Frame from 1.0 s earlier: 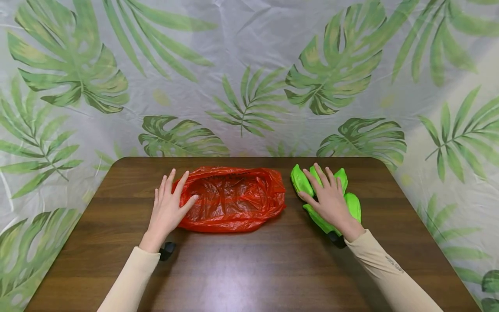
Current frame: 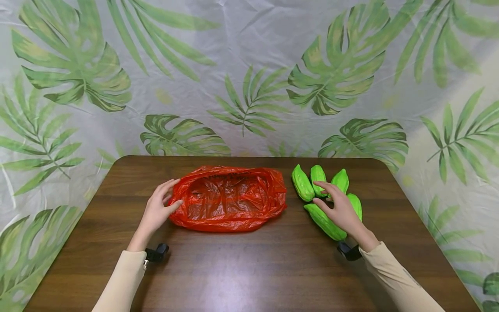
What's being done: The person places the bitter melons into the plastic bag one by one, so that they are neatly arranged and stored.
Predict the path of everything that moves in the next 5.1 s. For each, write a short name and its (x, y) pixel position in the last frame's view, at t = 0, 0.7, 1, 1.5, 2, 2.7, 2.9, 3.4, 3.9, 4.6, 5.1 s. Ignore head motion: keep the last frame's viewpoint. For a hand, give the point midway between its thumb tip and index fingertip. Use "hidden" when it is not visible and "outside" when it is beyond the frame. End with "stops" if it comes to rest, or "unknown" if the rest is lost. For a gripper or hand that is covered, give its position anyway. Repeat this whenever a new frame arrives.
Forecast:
green bitter melon: (326, 221) (326, 221) (326, 221) (326, 222) (326, 222) (319, 218) (317, 215) (310, 206) (297, 199) (278, 196) (263, 198)
right hand: (317, 190) (319, 198) (320, 201) (320, 210) (320, 213) (314, 206) (313, 203) (308, 194) (297, 188) (277, 185) (262, 186)

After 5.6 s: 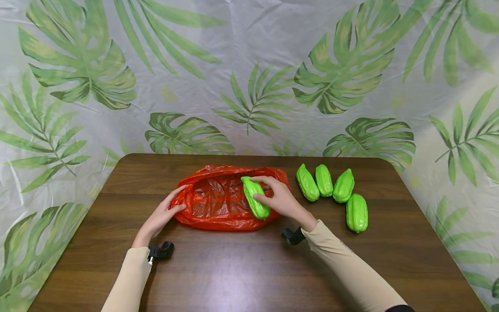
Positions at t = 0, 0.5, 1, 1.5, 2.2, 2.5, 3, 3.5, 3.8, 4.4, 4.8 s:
green bitter melon: (257, 198) (245, 199) (235, 199) (223, 200) (211, 201) (205, 204) (203, 201) stops
right hand: (254, 187) (244, 187) (234, 187) (223, 188) (213, 192) (210, 193) (208, 192) (204, 196) (207, 194) (231, 190) (246, 187)

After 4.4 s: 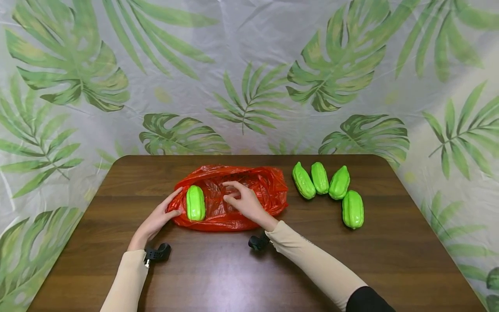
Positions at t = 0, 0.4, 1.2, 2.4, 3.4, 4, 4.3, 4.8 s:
right hand: (227, 190) (242, 187) (257, 183) (294, 172) (305, 172) (303, 176) (303, 178) (300, 179)

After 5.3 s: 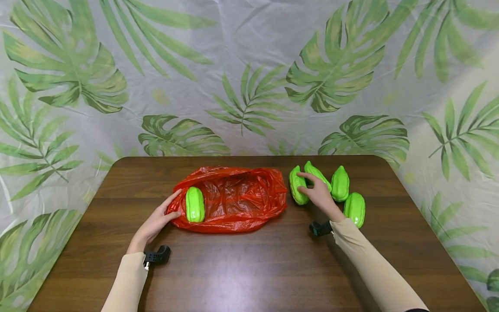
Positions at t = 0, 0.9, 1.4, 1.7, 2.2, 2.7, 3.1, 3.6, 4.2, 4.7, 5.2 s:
green bitter melon: (299, 186) (301, 181) (298, 176) (294, 174) (280, 176) (264, 181) (254, 184) (246, 188) (234, 191) (223, 198) (217, 201)
right hand: (300, 180) (304, 174) (301, 169) (296, 167) (283, 170) (268, 175) (258, 178) (249, 182) (236, 185) (226, 191) (219, 194)

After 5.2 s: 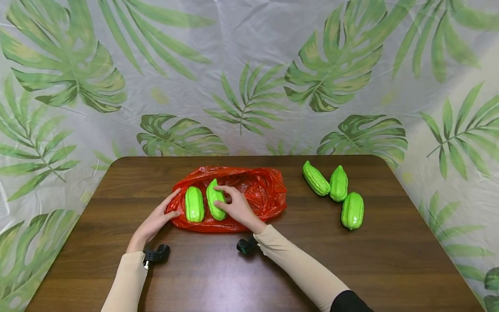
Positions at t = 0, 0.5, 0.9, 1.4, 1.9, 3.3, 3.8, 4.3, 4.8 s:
right hand: (218, 194) (217, 197) (223, 196) (235, 191) (250, 184) (292, 172) (304, 169) (315, 170) (317, 172)

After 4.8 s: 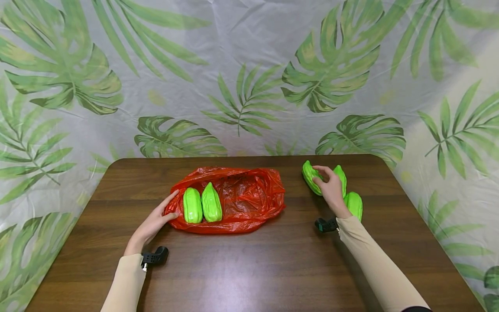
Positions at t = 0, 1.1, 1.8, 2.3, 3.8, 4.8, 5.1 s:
green bitter melon: (313, 179) (307, 180) (307, 182) (308, 181) (289, 174) (265, 180) (260, 183)
right hand: (316, 172) (310, 176) (309, 177) (310, 176) (293, 170) (269, 177) (263, 179)

